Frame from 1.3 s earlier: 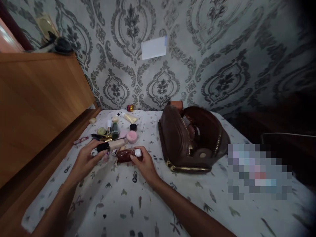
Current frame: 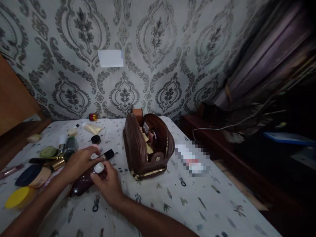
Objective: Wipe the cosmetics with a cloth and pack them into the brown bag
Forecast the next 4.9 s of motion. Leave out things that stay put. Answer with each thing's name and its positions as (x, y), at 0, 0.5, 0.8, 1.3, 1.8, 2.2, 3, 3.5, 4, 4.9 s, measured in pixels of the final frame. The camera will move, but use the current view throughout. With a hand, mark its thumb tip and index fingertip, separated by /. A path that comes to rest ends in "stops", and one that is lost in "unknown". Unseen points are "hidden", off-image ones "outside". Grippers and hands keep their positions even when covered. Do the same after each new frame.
beige foundation bottle with black cap: (102, 158) (97, 153) (98, 161) (113, 180) (110, 184) (110, 187) (104, 197) (103, 203) (95, 224) (94, 227)
dark red bottle with white cap: (87, 180) (86, 183) (85, 186) stops
white cloth: (94, 156) (94, 149) (90, 161) (79, 192) (90, 226) (86, 211) (87, 205) (76, 210) (73, 218) (69, 220)
left hand: (102, 155)/(100, 156) (96, 156)/(96, 152) (93, 170)/(93, 166) (87, 177)/(92, 178) (102, 201)/(106, 189) (95, 199)/(92, 179) (96, 201)/(103, 189) (76, 189)/(86, 182) (89, 200)/(93, 198) (85, 201)/(88, 200)
right hand: (91, 175)/(95, 168) (95, 178)/(97, 171) (102, 160)/(106, 153) (123, 169)/(121, 166) (117, 178)/(115, 168) (111, 182)/(115, 175) (102, 195)/(107, 181) (95, 207)/(98, 193) (82, 229)/(87, 223) outside/(84, 195)

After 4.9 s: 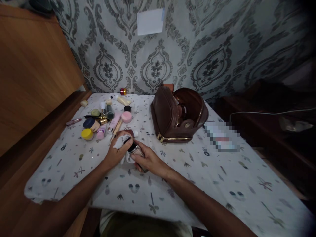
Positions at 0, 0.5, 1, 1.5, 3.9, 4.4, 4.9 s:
beige foundation bottle with black cap: (137, 155) (139, 151) (137, 153) (135, 155) (135, 149) (138, 146) (136, 145)
white cloth: (123, 146) (124, 148) (135, 152) (127, 157) (127, 164) (129, 158) (127, 158)
left hand: (132, 139)/(132, 140) (131, 139)/(134, 139) (139, 148)/(142, 143) (130, 140)/(131, 146) (132, 134)/(140, 150) (132, 137)/(135, 145) (132, 135)/(134, 146)

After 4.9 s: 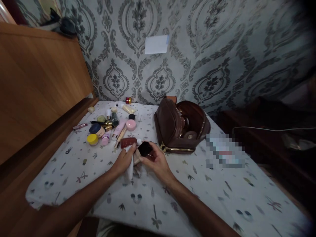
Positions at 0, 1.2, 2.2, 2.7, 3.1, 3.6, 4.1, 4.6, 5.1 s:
beige foundation bottle with black cap: (141, 153) (146, 149) (139, 162) (142, 158) (145, 160) (144, 159) (146, 153) (146, 156) (146, 159)
white cloth: (131, 165) (133, 154) (129, 159) (132, 156) (133, 156) (134, 154) (150, 166) (140, 158) (133, 154)
left hand: (137, 143)/(139, 154) (136, 144)/(138, 149) (131, 141)/(132, 144) (134, 143)/(135, 144) (137, 145)/(135, 144) (136, 145)/(137, 145) (150, 168)/(152, 166) (144, 156)/(143, 152) (135, 143)/(134, 141)
right hand: (139, 156)/(142, 144) (144, 151)/(148, 144) (141, 155)/(139, 149) (144, 150)/(139, 153) (143, 150)/(140, 145) (144, 149)/(140, 147) (148, 148)/(144, 145) unknown

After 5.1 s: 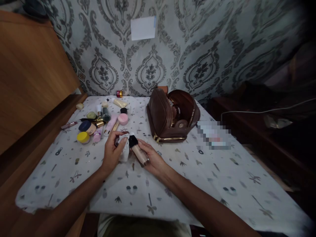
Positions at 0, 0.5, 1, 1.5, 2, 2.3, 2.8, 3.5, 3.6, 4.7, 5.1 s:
beige foundation bottle with black cap: (138, 151) (139, 145) (141, 144) (139, 151) (138, 146) (139, 145) (140, 147) (139, 144) (139, 144) (138, 146) (141, 144)
white cloth: (124, 149) (138, 151) (143, 156) (125, 144) (132, 147) (145, 161) (132, 146) (138, 152) (143, 157) (132, 146) (147, 161)
left hand: (126, 137)/(125, 135) (137, 152)/(139, 148) (140, 156)/(144, 151) (126, 139)/(125, 135) (133, 147)/(134, 143) (142, 160)/(147, 157) (132, 145)/(134, 142) (136, 151)/(138, 147) (140, 157)/(144, 153) (132, 145)/(133, 141) (143, 161)/(148, 157)
right hand: (137, 143)/(135, 139) (142, 137)/(140, 139) (140, 141)/(142, 140) (137, 144)/(136, 142) (139, 140)/(137, 136) (141, 137)/(139, 138) (138, 141)/(138, 141) (139, 139)/(140, 137) (141, 137)/(140, 139) (138, 140)/(138, 139) (141, 137)/(140, 143)

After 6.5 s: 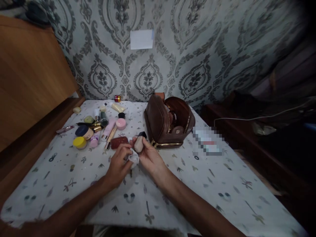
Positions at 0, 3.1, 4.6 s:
white cloth: (133, 157) hidden (111, 148)
right hand: (139, 135)/(140, 137) (183, 121)/(181, 118) unknown

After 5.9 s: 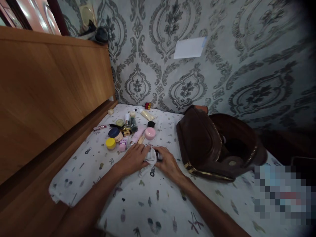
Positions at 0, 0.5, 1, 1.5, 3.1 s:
dark red bottle with white cap: (156, 156) (154, 156) (153, 153) (154, 153) (164, 168)
white cloth: (151, 157) (146, 158) (141, 147) (140, 148) hidden
left hand: (147, 162)/(152, 148) (143, 155)/(145, 154) (143, 143)/(146, 146) (145, 148)/(146, 145) unknown
right hand: (152, 158)/(150, 149) (152, 160)/(150, 151) (154, 158)/(157, 148) (154, 157)/(155, 148) (155, 173)/(160, 163)

